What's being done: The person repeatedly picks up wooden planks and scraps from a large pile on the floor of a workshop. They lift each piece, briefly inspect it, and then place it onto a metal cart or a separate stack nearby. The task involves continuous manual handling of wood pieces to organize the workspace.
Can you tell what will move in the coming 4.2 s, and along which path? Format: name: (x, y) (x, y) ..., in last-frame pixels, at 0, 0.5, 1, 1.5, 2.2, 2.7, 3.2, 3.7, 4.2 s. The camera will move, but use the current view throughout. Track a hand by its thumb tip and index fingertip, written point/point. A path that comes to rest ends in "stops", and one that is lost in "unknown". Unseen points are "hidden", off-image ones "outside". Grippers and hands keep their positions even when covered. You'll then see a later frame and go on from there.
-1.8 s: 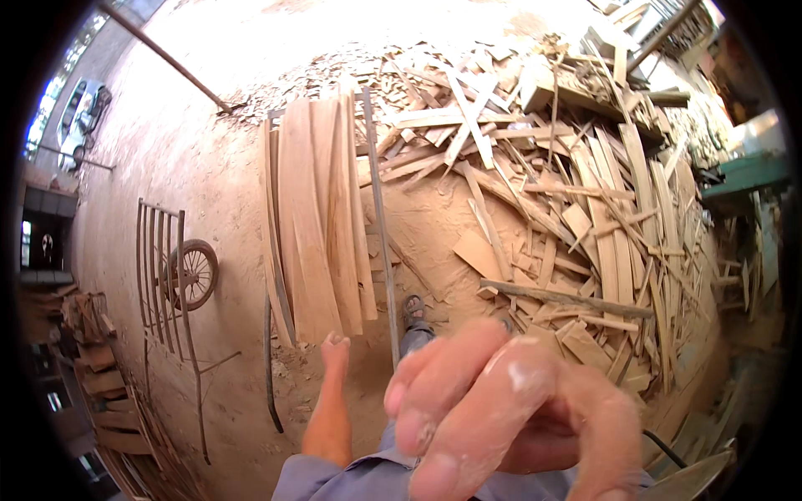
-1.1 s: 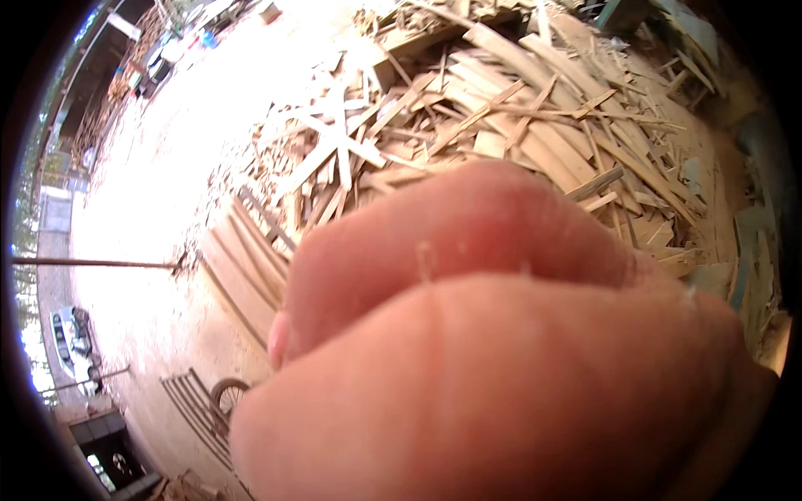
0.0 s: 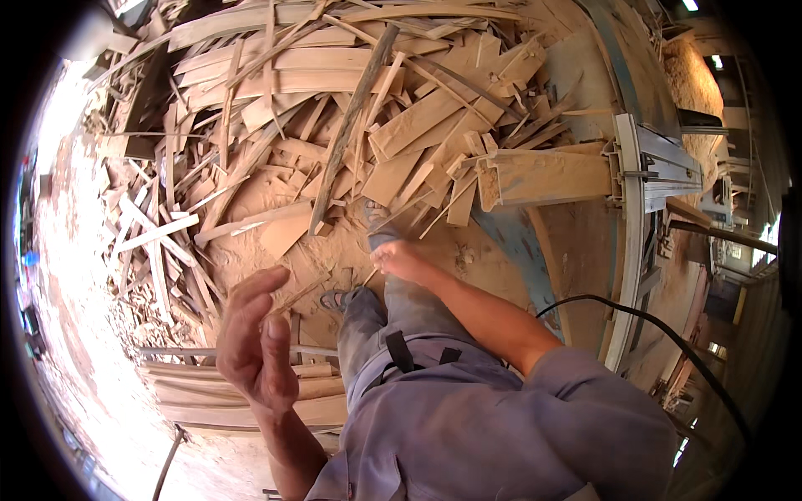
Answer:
pair of light wooden planks: (432, 113) (432, 113) (440, 105) (430, 86) (426, 98) (328, 139) (342, 266) (295, 394) (264, 416)
left hand: (278, 323)/(271, 287) (340, 282)/(334, 278) (335, 283)/(329, 284) (296, 247)/(289, 241) (379, 97)/(362, 113) (225, 156)/(209, 154) (322, 415)/(288, 404) (392, 471)/(385, 463) (354, 434)/(347, 424)
right hand: (382, 261)/(373, 259) (399, 156)/(394, 173) (408, 133)/(400, 133) (396, 109)/(388, 112) (377, 123)/(363, 107) (346, 168)/(301, 189) (353, 225)/(341, 227) (280, 399)/(278, 386) (263, 433)/(252, 425)

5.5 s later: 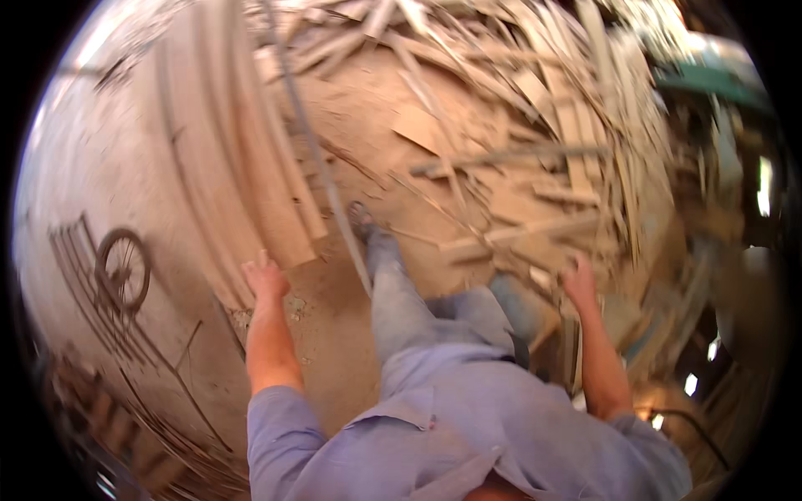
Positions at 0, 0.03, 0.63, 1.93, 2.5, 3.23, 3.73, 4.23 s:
long wide wooden plank: hidden hidden (592, 272) (561, 270) (500, 309) (234, 150) (220, 149) (220, 149)
left hand: (276, 277)/(270, 262) (278, 274)/(271, 261) (457, 258)/(446, 242) (497, 245)/(492, 234) (429, 355)/(405, 354) (278, 321)/(277, 316) (401, 251)/(384, 243) (482, 266)/(476, 244)
right hand: (567, 269)/(570, 253) (575, 272)/(580, 258) (575, 328)/(587, 318) (573, 327)/(584, 319) (502, 275)/(486, 265) (350, 240)/(346, 222) (573, 305)/(577, 294) (577, 338)/(588, 330)

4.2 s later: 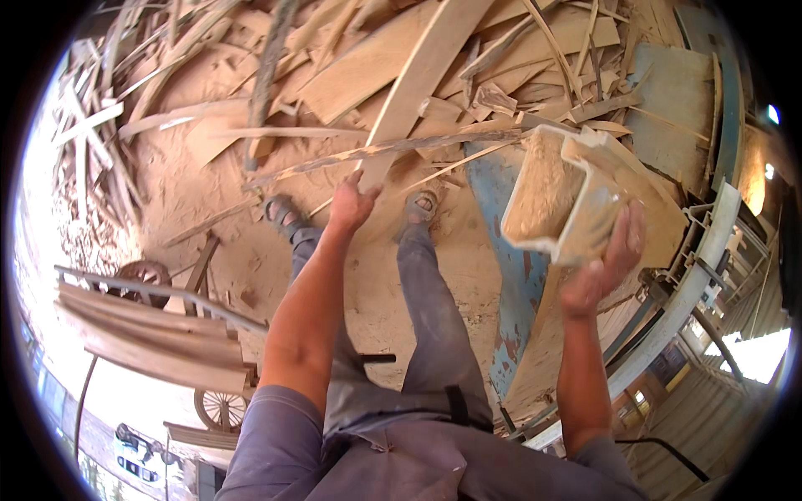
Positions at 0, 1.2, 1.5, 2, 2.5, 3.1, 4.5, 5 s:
long narrow pale plank: (424, 75) (424, 75) (424, 75) (424, 75) (424, 75) (424, 75) (441, 60) (433, 68)
thin bark-edged stick: (376, 152) (144, 63) hidden hidden hidden hidden hidden hidden
dark curved wood strip: hidden (548, 18) (548, 18) (548, 18) (548, 18) (531, 134) (139, 112) (139, 112)
left hand: (387, 191)/(362, 168) (58, 176)/(41, 175) (398, 116)/(393, 112) (534, 126)/(523, 140) (579, 119)/(570, 139) (514, 140)/(505, 154) (378, 171)/(358, 158) (371, 161)/(360, 164)
right hand: (601, 257)/(628, 209) (625, 244)/(635, 210) (622, 237)/(642, 204) (626, 244)/(639, 217) (629, 235)/(639, 208) (629, 229)/(646, 202) (636, 227)/(650, 209) (642, 225)/(655, 209)

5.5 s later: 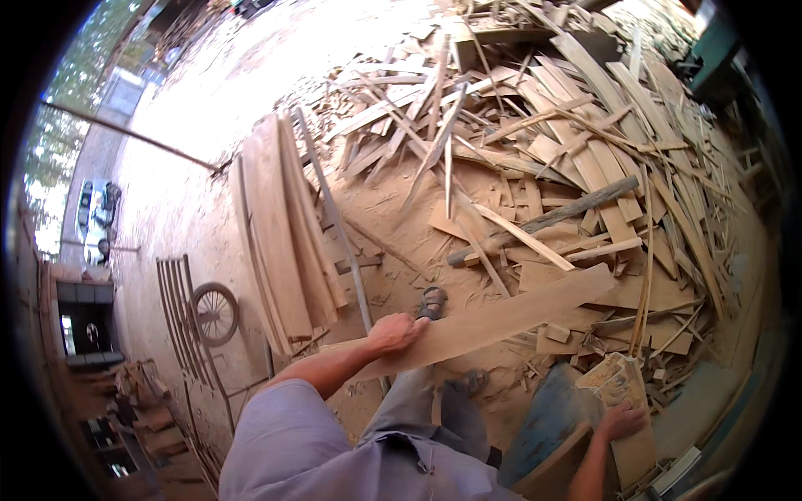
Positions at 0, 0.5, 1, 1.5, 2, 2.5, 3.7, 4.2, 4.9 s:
long narrow pale plank: (482, 323) (362, 281) (293, 214) (293, 206) (293, 206) (293, 206) (293, 206) (293, 206) hidden
broad bark-edged plank: (639, 291) (639, 291) (639, 291) (639, 291) (639, 291) (609, 278) (444, 359) (309, 271) (279, 217)
left hand: (427, 320)/(408, 336) (317, 369)/(330, 387) (308, 313)/(298, 308) (465, 287)/(456, 279) (523, 284)/(515, 285) (558, 269)/(559, 269) (339, 426)/(338, 415) (279, 411)/(283, 402) (347, 326)/(337, 319)
right hand: (631, 404)/(641, 409) (647, 387)/(658, 391) (643, 386)/(655, 381) (622, 377)/(641, 375) (617, 381)/(639, 377) (617, 378)/(640, 373) (478, 349)/(467, 343) (287, 289)/(296, 274) (579, 340)/(585, 329)

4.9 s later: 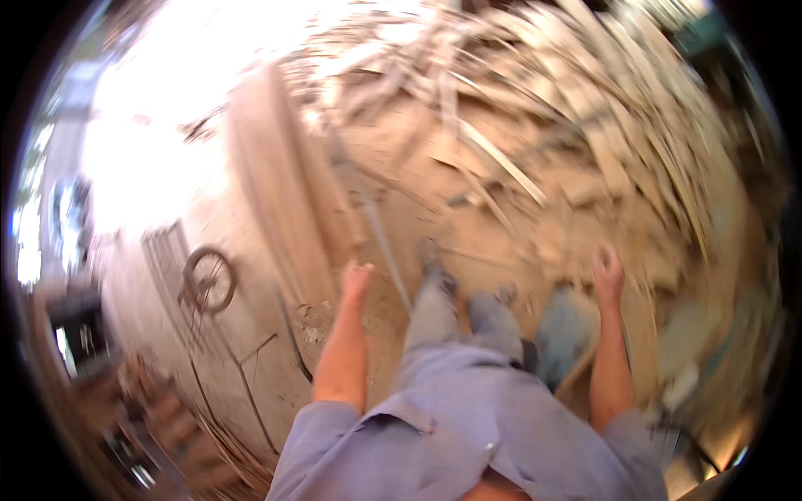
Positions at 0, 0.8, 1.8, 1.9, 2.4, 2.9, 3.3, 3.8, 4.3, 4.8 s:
pair of dusty wooden planks: hidden (647, 249) (643, 228) (662, 223) (693, 261) (693, 278) (663, 257) (645, 219) (601, 227) (637, 326)
left hand: (375, 263)/(360, 257) (525, 254)/(510, 243) (561, 224)/(557, 222) (576, 224)/(572, 218) (615, 226)/(612, 229) (615, 242)/(614, 239) (554, 231)/(550, 229) (440, 197)/(439, 213) (484, 252)/(481, 247) (560, 343)/(564, 303)
right hand: (599, 258)/(603, 249) (642, 324)/(655, 320) (640, 331)/(650, 330) (640, 330)/(651, 328) (598, 308)/(615, 301) (600, 295)/(598, 278) (567, 279)/(569, 275) (461, 245)/(453, 235) (470, 276)/(452, 280) (568, 286)/(557, 269)

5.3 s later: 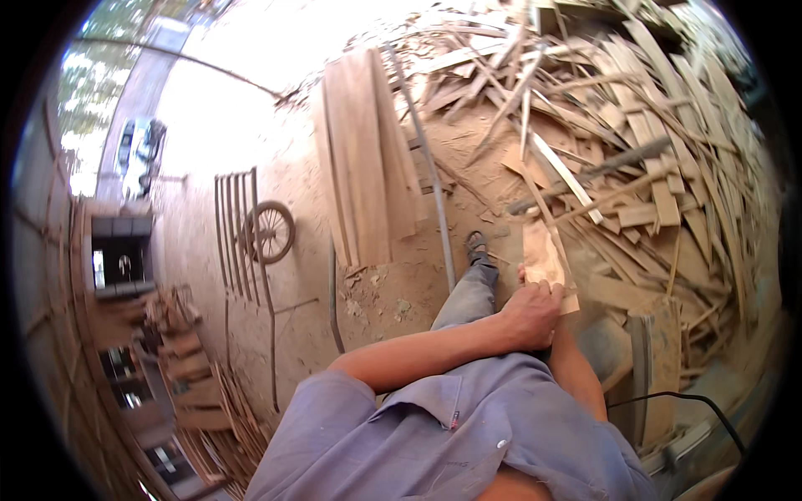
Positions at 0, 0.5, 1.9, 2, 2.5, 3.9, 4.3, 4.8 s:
pair of dusty wooden planks: (546, 263) (444, 253) (418, 160) (417, 159) (408, 140) (423, 147) stops
sawdust-covered tan plank: hidden hidden hidden hidden hidden (638, 285) (584, 272) (528, 261)
left hand: (542, 327)/(550, 299) (416, 291)/(398, 246) (452, 242)/(445, 259) (454, 239)/(444, 256) (451, 242)/(431, 250) (471, 289)/(463, 277) (535, 214)/(525, 208) (494, 239)/(469, 250)
right hand: (558, 230)/(535, 220) (494, 245)/(473, 246) (428, 174)/(437, 157) (428, 173)/(438, 155) (420, 175)/(440, 153) (603, 277)/(599, 278) (503, 259)/(506, 263) (547, 264)/(537, 260)

